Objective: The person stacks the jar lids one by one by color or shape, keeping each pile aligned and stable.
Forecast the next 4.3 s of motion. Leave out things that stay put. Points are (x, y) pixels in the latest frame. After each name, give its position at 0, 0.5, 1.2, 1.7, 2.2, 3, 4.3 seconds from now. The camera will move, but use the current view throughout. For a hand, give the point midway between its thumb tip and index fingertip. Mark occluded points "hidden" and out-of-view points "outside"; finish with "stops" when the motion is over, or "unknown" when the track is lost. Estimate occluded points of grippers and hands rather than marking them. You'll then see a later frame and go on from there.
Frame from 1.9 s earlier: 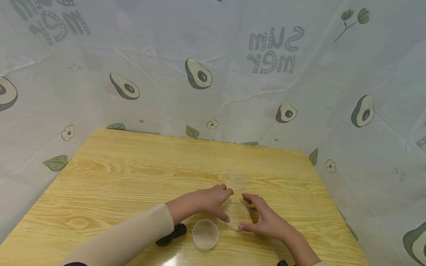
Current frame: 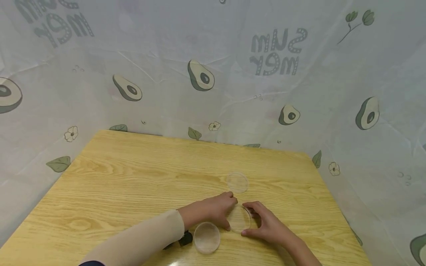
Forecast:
large clear round lid: (238, 219) (239, 219) (243, 224) (249, 235) (249, 239) stops
left hand: (237, 218) (236, 218) (240, 223) (245, 233) (245, 238) stops
right hand: (245, 218) (245, 218) (250, 223) (254, 231) (255, 236) (256, 237) (257, 232)

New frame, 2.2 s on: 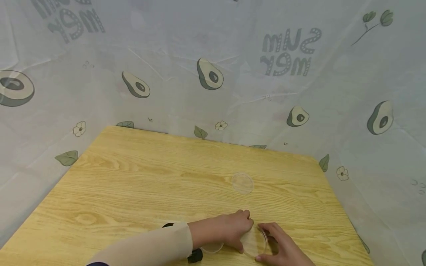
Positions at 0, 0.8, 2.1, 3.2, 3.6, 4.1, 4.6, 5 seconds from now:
left hand: (250, 240) (251, 238) (252, 239) (244, 185) (241, 181) stops
right hand: (260, 239) (261, 240) (262, 235) (262, 198) (258, 189) (252, 183) stops

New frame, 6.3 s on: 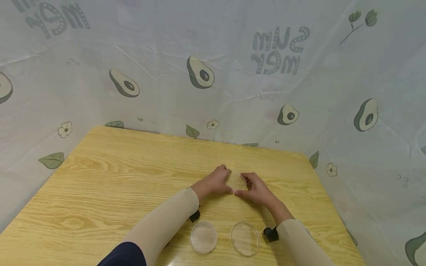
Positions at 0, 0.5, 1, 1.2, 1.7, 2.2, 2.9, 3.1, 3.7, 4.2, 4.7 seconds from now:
translucent round lid: (236, 181) (238, 184) (239, 189) (240, 192) (242, 200) (244, 211) (249, 224) (249, 229) (248, 237) stops
left hand: (236, 181) (239, 183) (240, 187) (241, 190) (242, 197) (244, 209) (249, 222) (249, 226) (247, 235) stops
right hand: (242, 182) (244, 184) (246, 189) (247, 192) (248, 199) (251, 210) (255, 224) (255, 228) (254, 237) stops

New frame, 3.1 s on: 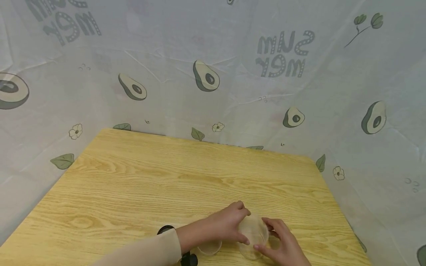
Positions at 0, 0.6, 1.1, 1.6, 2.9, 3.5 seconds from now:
translucent round lid: (254, 231) (253, 239) stops
left hand: (254, 229) (252, 237) (252, 240) stops
right hand: (260, 231) (259, 239) stops

